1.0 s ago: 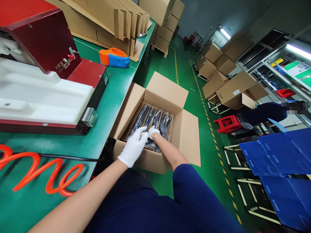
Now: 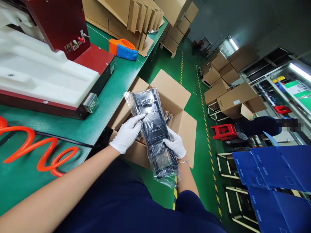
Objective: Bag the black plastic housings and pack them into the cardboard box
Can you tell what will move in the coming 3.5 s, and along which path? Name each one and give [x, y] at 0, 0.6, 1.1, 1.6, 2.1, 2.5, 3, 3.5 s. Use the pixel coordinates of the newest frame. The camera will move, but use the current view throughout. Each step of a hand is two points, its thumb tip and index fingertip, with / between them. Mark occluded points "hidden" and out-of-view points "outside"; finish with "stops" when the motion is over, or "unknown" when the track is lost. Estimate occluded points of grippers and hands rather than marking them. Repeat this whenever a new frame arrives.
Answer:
bagged black plastic housing: [148, 116] [148, 116] [148, 116] [148, 116] [154, 120] [163, 126] [163, 134] [174, 133]
bagged black plastic housing: [155, 135] [160, 132] [160, 131] [155, 121] [157, 116] stops
left hand: [141, 123]/[145, 115] [144, 131]/[150, 130] [138, 123]/[138, 114] [140, 124]/[139, 116] [142, 127]/[143, 120] [139, 122]/[140, 114] [138, 125]/[145, 117] [143, 132]/[151, 129]
right hand: [162, 139]/[163, 126] [167, 137]/[166, 122] [164, 128]/[166, 120] [147, 126]/[149, 123] unknown

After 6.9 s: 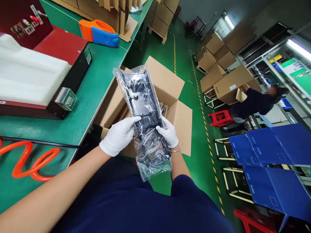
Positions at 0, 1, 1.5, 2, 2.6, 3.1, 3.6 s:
bagged black plastic housing: [145, 122] [137, 112] [137, 111] [135, 110] [132, 110] [134, 111] [136, 111]
bagged black plastic housing: [157, 117] [157, 117] [157, 117] [157, 117] [155, 124] [157, 125] [154, 127]
left hand: [131, 127]/[141, 118] [130, 125]/[133, 118] [129, 130]/[130, 123] [129, 121]/[125, 115] [126, 121]/[126, 120] [128, 122]/[126, 121] [132, 122]/[130, 118]
right hand: [156, 128]/[155, 114] [136, 112]/[139, 107] [129, 115]/[136, 105] unknown

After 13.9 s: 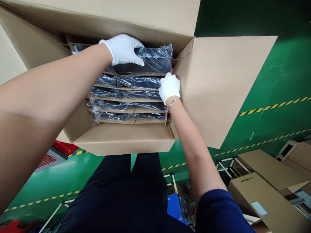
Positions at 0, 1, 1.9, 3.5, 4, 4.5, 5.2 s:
left hand: [145, 64]/[142, 48] [146, 81]/[144, 74] [148, 82]/[144, 71] unknown
right hand: [163, 87]/[162, 84] [167, 90]/[169, 78] [164, 108]/[162, 98] [167, 100]/[166, 84] [169, 106]/[169, 89] [167, 106]/[161, 93] [170, 105]/[166, 92]

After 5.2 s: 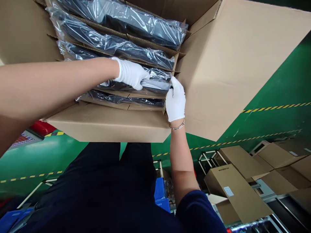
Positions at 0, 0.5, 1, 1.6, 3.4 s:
bagged black plastic housing: [124, 82] [127, 80] [117, 85] [117, 85] hidden
bagged black plastic housing: [121, 100] [121, 100] [121, 100] [121, 95] [123, 94]
left hand: [138, 87]/[140, 82] [140, 84]/[141, 78] [141, 92]/[143, 91] [141, 103]/[142, 99] [141, 91]/[143, 79]
right hand: [170, 91]/[169, 74] [161, 101]/[155, 88] [158, 120]/[154, 111] [162, 118]/[155, 111] [148, 124]/[150, 114]

